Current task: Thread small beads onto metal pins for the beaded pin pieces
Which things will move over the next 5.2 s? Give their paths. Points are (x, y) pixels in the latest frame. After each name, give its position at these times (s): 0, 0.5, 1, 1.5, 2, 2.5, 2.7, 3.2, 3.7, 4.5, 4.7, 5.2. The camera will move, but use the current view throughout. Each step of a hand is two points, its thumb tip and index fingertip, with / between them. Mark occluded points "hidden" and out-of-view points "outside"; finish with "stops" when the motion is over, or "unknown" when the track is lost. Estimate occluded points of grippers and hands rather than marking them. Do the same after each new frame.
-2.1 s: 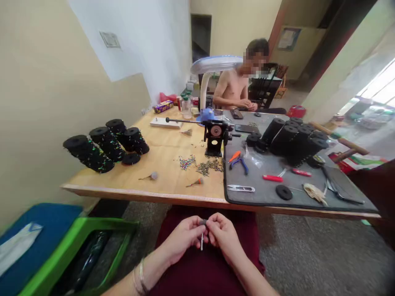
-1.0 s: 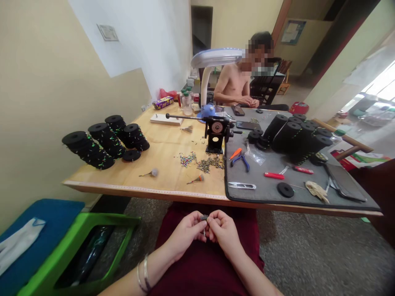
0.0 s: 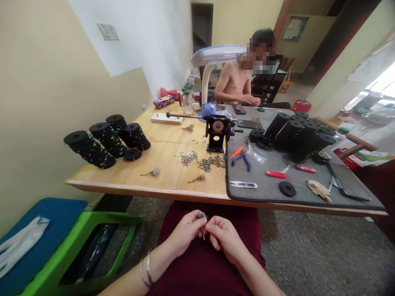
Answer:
bundle of metal pins with dark gray head and white stem: (202, 221) (203, 222) (203, 222) (204, 224) (204, 224) (204, 222) (204, 221) (205, 222) (205, 220) (198, 212) (194, 210) (195, 219)
left hand: (209, 219)/(204, 222) (210, 220)/(206, 222) (211, 220)/(206, 225) (212, 221)/(207, 224) (210, 218)/(205, 223) (211, 216)/(206, 222) (211, 219)/(206, 222) (213, 223)/(208, 225) (211, 224)/(209, 226) (205, 212)/(205, 213) (200, 207)/(201, 208) (207, 215)/(208, 218)
right hand: (206, 223)/(208, 232) (206, 223)/(209, 232) (208, 217)/(210, 223) (209, 216)/(212, 222) (209, 215)/(211, 223) (209, 215)/(212, 222) (210, 215)/(212, 221) (215, 212)/(215, 218) (214, 211)/(216, 218) (212, 226)/(214, 228) (213, 226)/(216, 227) (214, 218)/(217, 224)

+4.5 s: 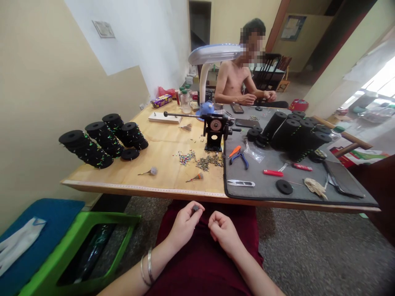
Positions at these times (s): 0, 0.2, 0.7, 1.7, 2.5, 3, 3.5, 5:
bundle of metal pins with dark gray head and white stem: (196, 210) (192, 208) (193, 217) (199, 212) (204, 220) (203, 219) stops
left hand: (203, 210)/(203, 211) (198, 206)/(199, 207) (205, 213)/(206, 216) (206, 212)/(207, 211) (210, 218)/(206, 220) (209, 217)/(205, 218) (207, 213)/(203, 217) (209, 218)/(207, 220)
right hand: (210, 225)/(212, 226) (211, 224)/(214, 226) (212, 216)/(215, 222) (207, 214)/(212, 220) (207, 212)/(211, 218) (208, 212)/(211, 218) (206, 218)/(208, 227) (214, 209)/(216, 217)

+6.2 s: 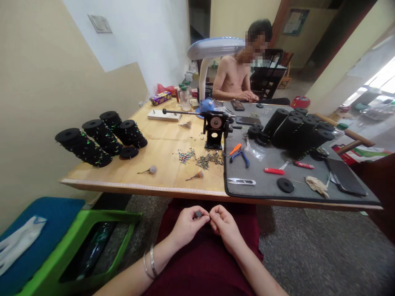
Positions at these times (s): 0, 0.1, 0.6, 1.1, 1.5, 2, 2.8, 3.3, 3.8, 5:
bundle of metal pins with dark gray head and white stem: (198, 215) (197, 213) (194, 208) (188, 213) (192, 208) (197, 209) (175, 173) hidden hidden (171, 177)
left hand: (209, 216)/(208, 220) (207, 214)/(208, 216) (199, 207)/(202, 207) (198, 210)/(201, 211) (206, 207)/(202, 214) (208, 209)/(206, 215) (173, 173)/(180, 165) (203, 166)/(204, 169) (204, 161)/(206, 164) (202, 207)/(202, 208)
right hand: (211, 210)/(213, 217) (209, 213)/(211, 219) (210, 226)/(213, 227) (211, 217)/(214, 222) (210, 215)/(210, 222) (205, 213)/(207, 216) (217, 205)/(220, 212) (219, 207)/(222, 213) (217, 209)/(220, 216) (201, 217)/(205, 224)

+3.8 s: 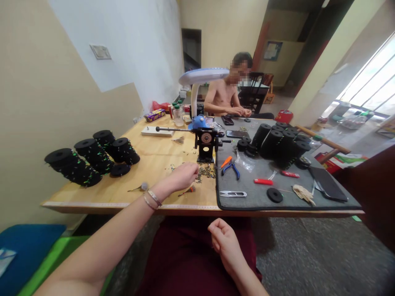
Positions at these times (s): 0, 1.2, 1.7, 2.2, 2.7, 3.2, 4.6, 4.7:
left hand: (196, 175)/(198, 178) (194, 224)/(195, 225) stops
right hand: (209, 225)/(212, 231) (193, 234)/(197, 241) (193, 234)/(197, 242) (195, 234)/(197, 242) (196, 234)/(197, 241) (196, 233)/(198, 242) (199, 231)/(202, 237) (199, 232)/(202, 238)

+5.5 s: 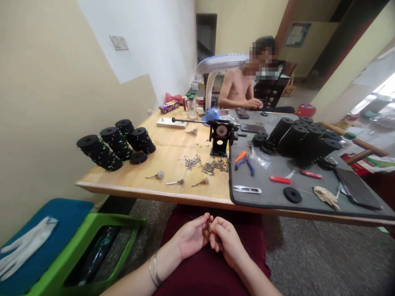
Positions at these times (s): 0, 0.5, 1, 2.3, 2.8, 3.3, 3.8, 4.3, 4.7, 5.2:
left hand: (208, 215)/(210, 218) (208, 215)/(209, 218) (208, 215)/(209, 217) (209, 215)/(210, 218) (208, 215)/(209, 216) (209, 216)/(210, 216) (212, 218)/(215, 219) (209, 215)/(208, 217) (209, 212)/(205, 215) (211, 202)/(207, 202)
right hand: (210, 223)/(212, 231) (210, 224)/(212, 232) (210, 223)/(213, 231) (213, 224)/(215, 230) (213, 223)/(215, 229) (212, 222)/(214, 228) (211, 217)/(213, 226) (209, 220)/(212, 228) (216, 225)/(214, 231) (224, 223)/(221, 229)

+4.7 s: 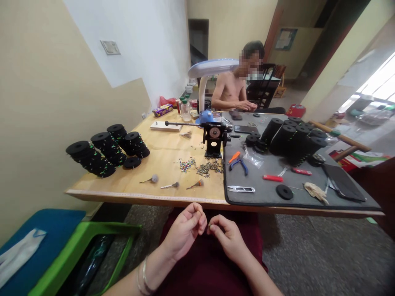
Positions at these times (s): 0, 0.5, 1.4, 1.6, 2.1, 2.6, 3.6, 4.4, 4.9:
bundle of metal pins with dark gray head and white stem: (172, 186) (172, 186) (172, 186) (172, 186) (178, 194) (203, 230) (201, 228) (200, 225) (201, 225)
left hand: (203, 212)/(199, 216) (204, 203)/(200, 203) (210, 218)/(210, 222) (186, 197)/(190, 198) (184, 199)/(183, 197) (209, 227)/(204, 229) stops
right hand: (211, 226)/(209, 232) (219, 223)/(217, 230) (209, 228)/(212, 234) (213, 221)/(218, 230) (214, 219)/(216, 225) (209, 222)/(212, 229) (210, 222)/(212, 228) (203, 231)/(206, 240) (204, 232)/(206, 240)

